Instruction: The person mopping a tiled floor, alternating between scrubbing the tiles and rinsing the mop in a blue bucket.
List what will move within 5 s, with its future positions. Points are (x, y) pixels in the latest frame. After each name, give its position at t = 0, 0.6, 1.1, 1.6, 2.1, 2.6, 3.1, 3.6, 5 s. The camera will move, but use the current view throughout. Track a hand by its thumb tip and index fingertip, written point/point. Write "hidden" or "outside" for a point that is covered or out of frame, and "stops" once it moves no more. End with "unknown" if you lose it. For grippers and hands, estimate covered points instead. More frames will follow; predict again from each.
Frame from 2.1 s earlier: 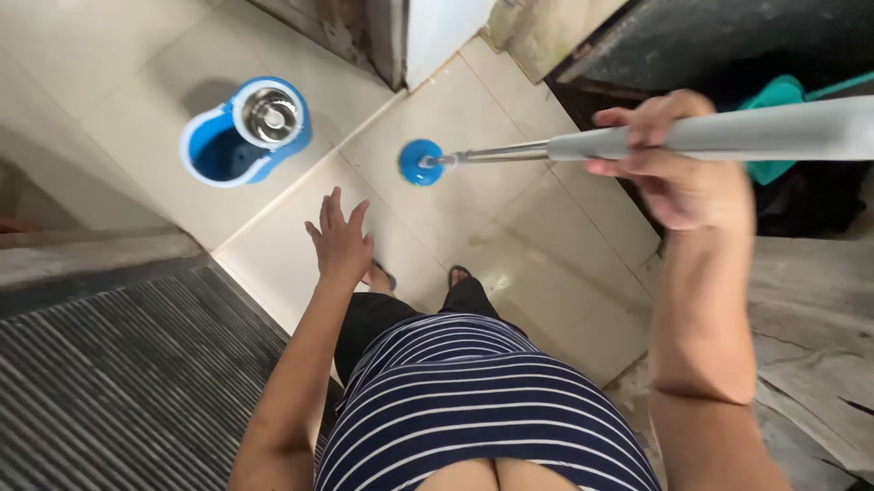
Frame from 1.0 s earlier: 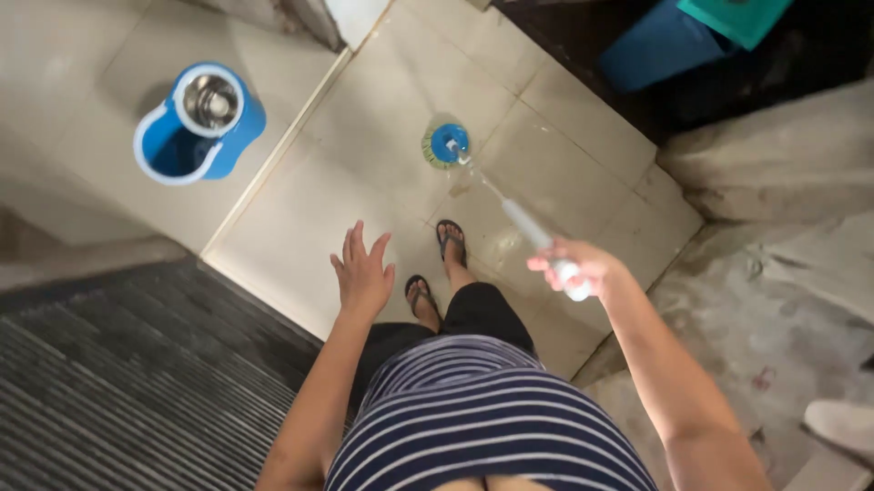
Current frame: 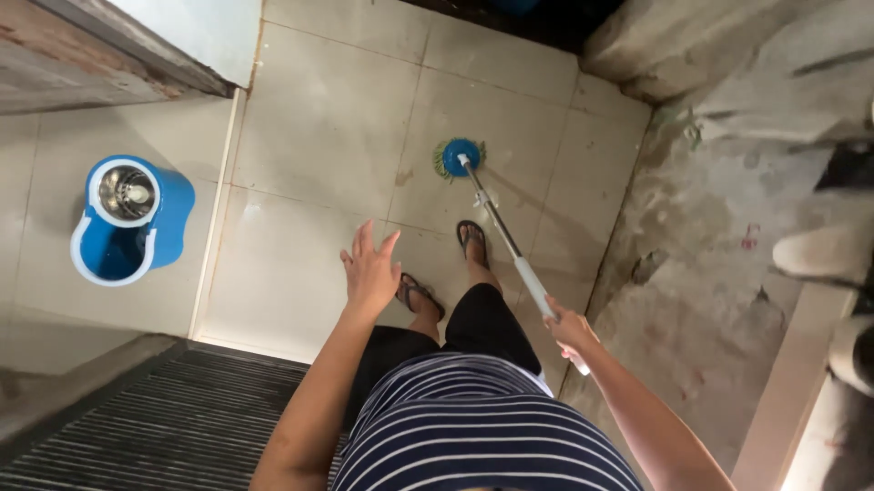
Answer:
spin mop with blue head and grey handle: (516, 254) (525, 124) (500, 125) (580, 188) (569, 109) (569, 173) (494, 54) (600, 192) (598, 194)
left hand: (397, 266)/(394, 233) (414, 238)/(400, 206) (438, 221)/(421, 190) (460, 207)/(447, 175) (470, 208)/(458, 175) (470, 205)/(458, 173) (454, 218)/(438, 191) (487, 191)/(479, 158) (457, 224)/(464, 193)
right hand: (544, 316)/(547, 295) (571, 179)/(564, 162) (545, 178)/(538, 158) (641, 265)/(628, 230) (614, 171)/(603, 144) (633, 240)/(612, 219) (534, 109)/(521, 88) (654, 270)/(635, 240) (594, 257)/(599, 242)

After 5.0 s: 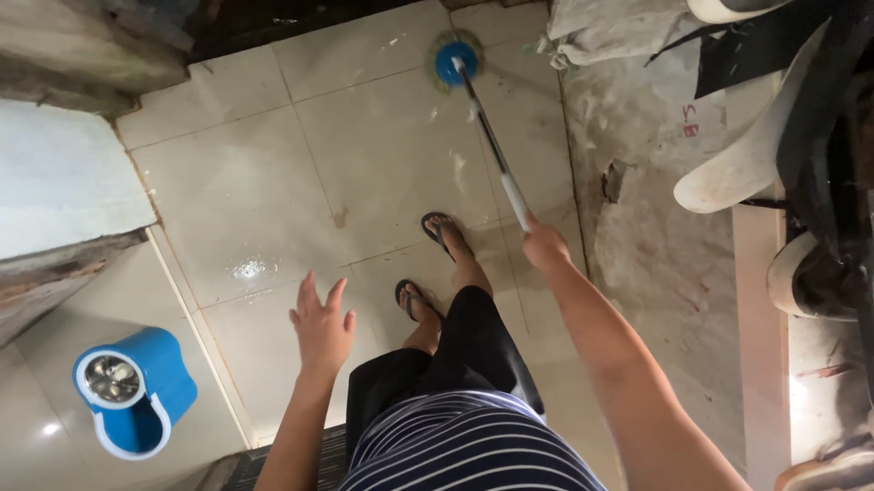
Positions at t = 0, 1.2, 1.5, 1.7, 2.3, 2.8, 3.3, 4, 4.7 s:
spin mop with blue head and grey handle: (503, 169) (572, 245) (561, 159) (543, 127) (483, 94) (502, 174) (469, 94) (349, 93) (339, 227)
left hand: (352, 314)/(342, 281) (400, 285)/(403, 251) (376, 270)/(371, 237) (373, 260)/(364, 228) (380, 246)/(365, 213) (375, 239)/(358, 206) (361, 259)/(340, 228) (346, 299)/(313, 280) (301, 368)/(270, 353)
right hand: (528, 236)/(529, 216) (590, 325)/(601, 297) (584, 233)/(593, 204) (574, 201)/(578, 171) (532, 166)/(531, 135) (560, 243)/(556, 213) (539, 162)/(529, 127) (417, 128)/(409, 114) (410, 249)/(392, 225)

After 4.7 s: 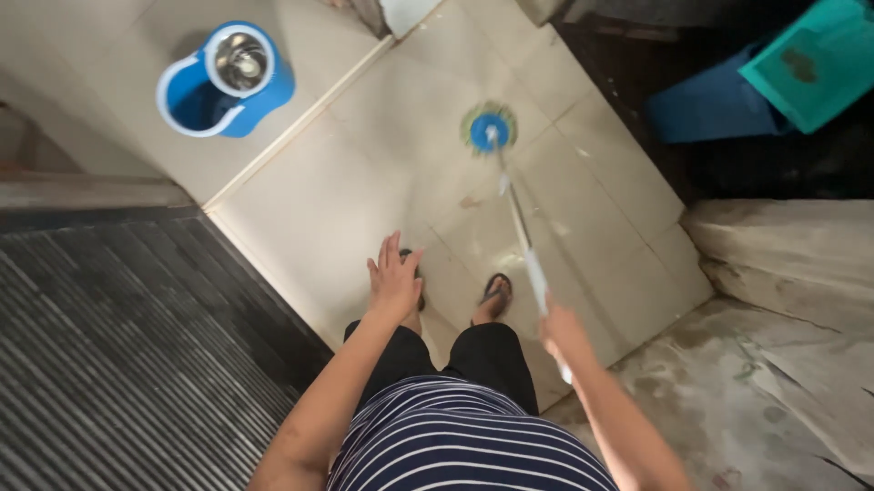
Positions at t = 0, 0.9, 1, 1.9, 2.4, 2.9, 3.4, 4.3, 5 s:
spin mop with blue head and grey handle: (526, 244) (349, 242) (331, 234) (473, 113) (577, 57) (675, 173) (619, 254) (576, 249) (507, 155)
left hand: (417, 283)/(420, 251) (293, 292)/(284, 263) (286, 297)/(275, 268) (392, 246)/(377, 217) (445, 225)/(431, 196) (485, 200)/(483, 162) (478, 186)/(484, 149) (412, 203)/(418, 168) (345, 237)/(343, 204)
right hand: (542, 316)/(550, 289) (425, 281)/(399, 260) (403, 265)/(379, 246) (538, 134)/(524, 128) (621, 102)/(615, 85) (711, 230)/(712, 211) (646, 323)/(648, 308) (603, 338)/(610, 310) (524, 218)/(530, 199)

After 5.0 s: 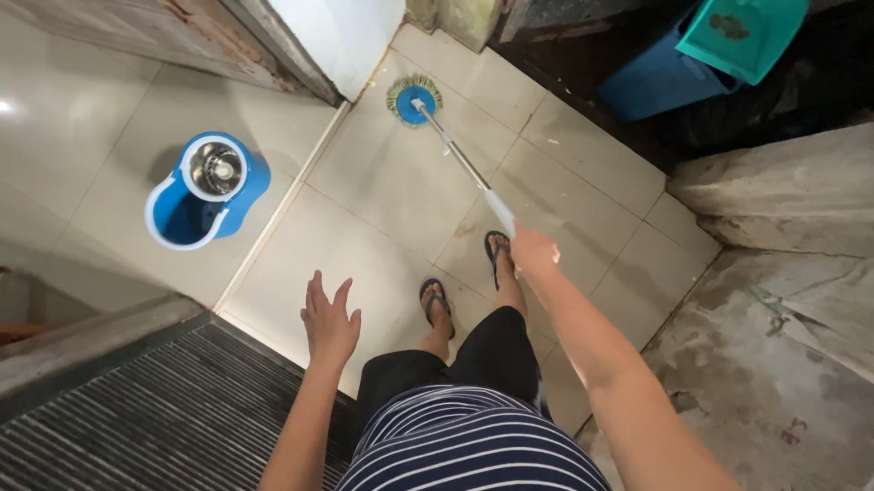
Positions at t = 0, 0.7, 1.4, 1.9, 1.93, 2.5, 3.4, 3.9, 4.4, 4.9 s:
spin mop with blue head and grey handle: (485, 187) (559, 168) (599, 251) (599, 275) (601, 293) (626, 320) (678, 177) (710, 178) (702, 174) (724, 201)
left hand: (358, 313)/(347, 282) (397, 289)/(390, 257) (469, 248)/(474, 215) (459, 269)/(469, 237) (462, 272)/(473, 240) (500, 282)/(512, 252) (548, 272)/(548, 235) (577, 257)/(580, 221) (556, 271)/(552, 236) (565, 265)/(566, 228)
right hand: (518, 241)/(518, 221) (578, 230)/(582, 208) (610, 322)/(614, 299) (610, 350)/(613, 324) (610, 369)/(613, 342) (637, 405)/(637, 371) (699, 244)/(691, 222) (777, 176)/(740, 169) (723, 169)/(732, 160) (772, 192)/(774, 166)

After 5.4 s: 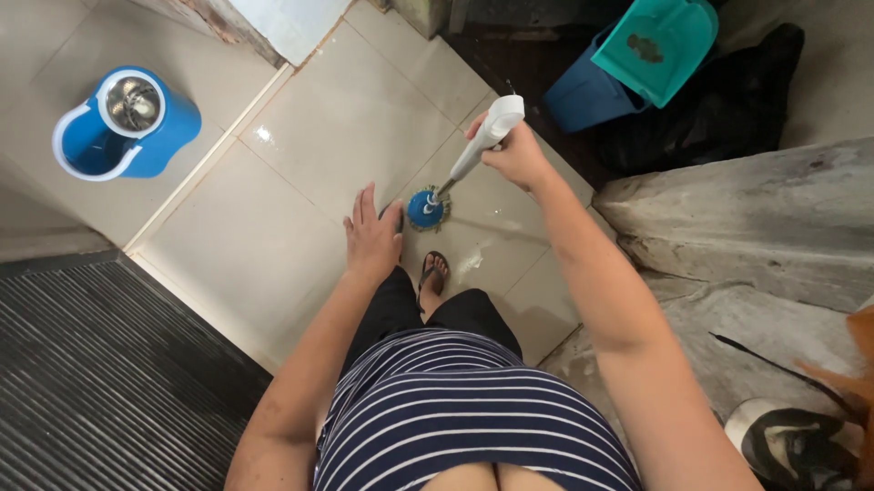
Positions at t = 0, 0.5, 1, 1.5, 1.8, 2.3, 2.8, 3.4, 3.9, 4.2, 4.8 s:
spin mop with blue head and grey handle: (455, 176) (487, 200) (469, 211) (402, 188) (260, 172) outside outside outside outside outside outside
left hand: (399, 239)/(399, 202) (403, 230)/(405, 194) (389, 235)/(388, 197) (305, 262)/(288, 227) (216, 265)/(193, 234) (62, 285)/(30, 260) outside outside outside outside outside
right hand: (487, 160)/(474, 135) (538, 207)/(529, 185) (488, 215)/(492, 194) (404, 188)/(404, 170) (240, 160)/(242, 151) outside outside outside outside outside outside

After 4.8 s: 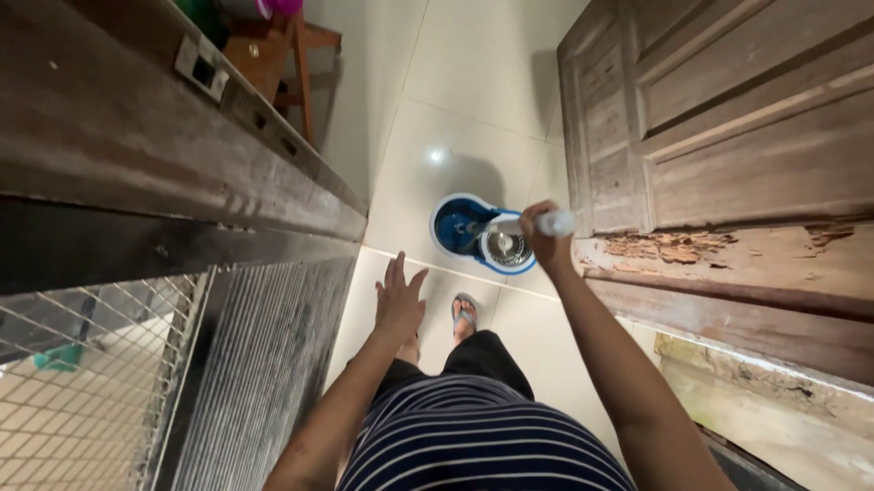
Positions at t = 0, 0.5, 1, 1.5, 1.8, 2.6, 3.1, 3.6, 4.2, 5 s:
spin mop with blue head and grey handle: (508, 226) (497, 239) (515, 231) (500, 226) (494, 238) (501, 224) (497, 229) (509, 231) (497, 222) (504, 235)
left hand: (423, 305)/(423, 270) (410, 308)/(415, 276) (424, 302)/(425, 268) (424, 308)/(424, 275) (418, 320)/(417, 287) (428, 308)/(429, 275) (424, 309)/(424, 276) (430, 298)/(430, 263) (430, 299)/(426, 258) (426, 309)/(426, 271)
right hand: (522, 217)/(530, 216) (495, 243)/(501, 240) (530, 223)/(538, 222) (506, 229)/(513, 228) (496, 245)/(502, 245) (514, 220)/(521, 222) (507, 233)/(514, 232) (526, 228)/(531, 231) (499, 221)/(505, 222) (510, 242)/(520, 230)

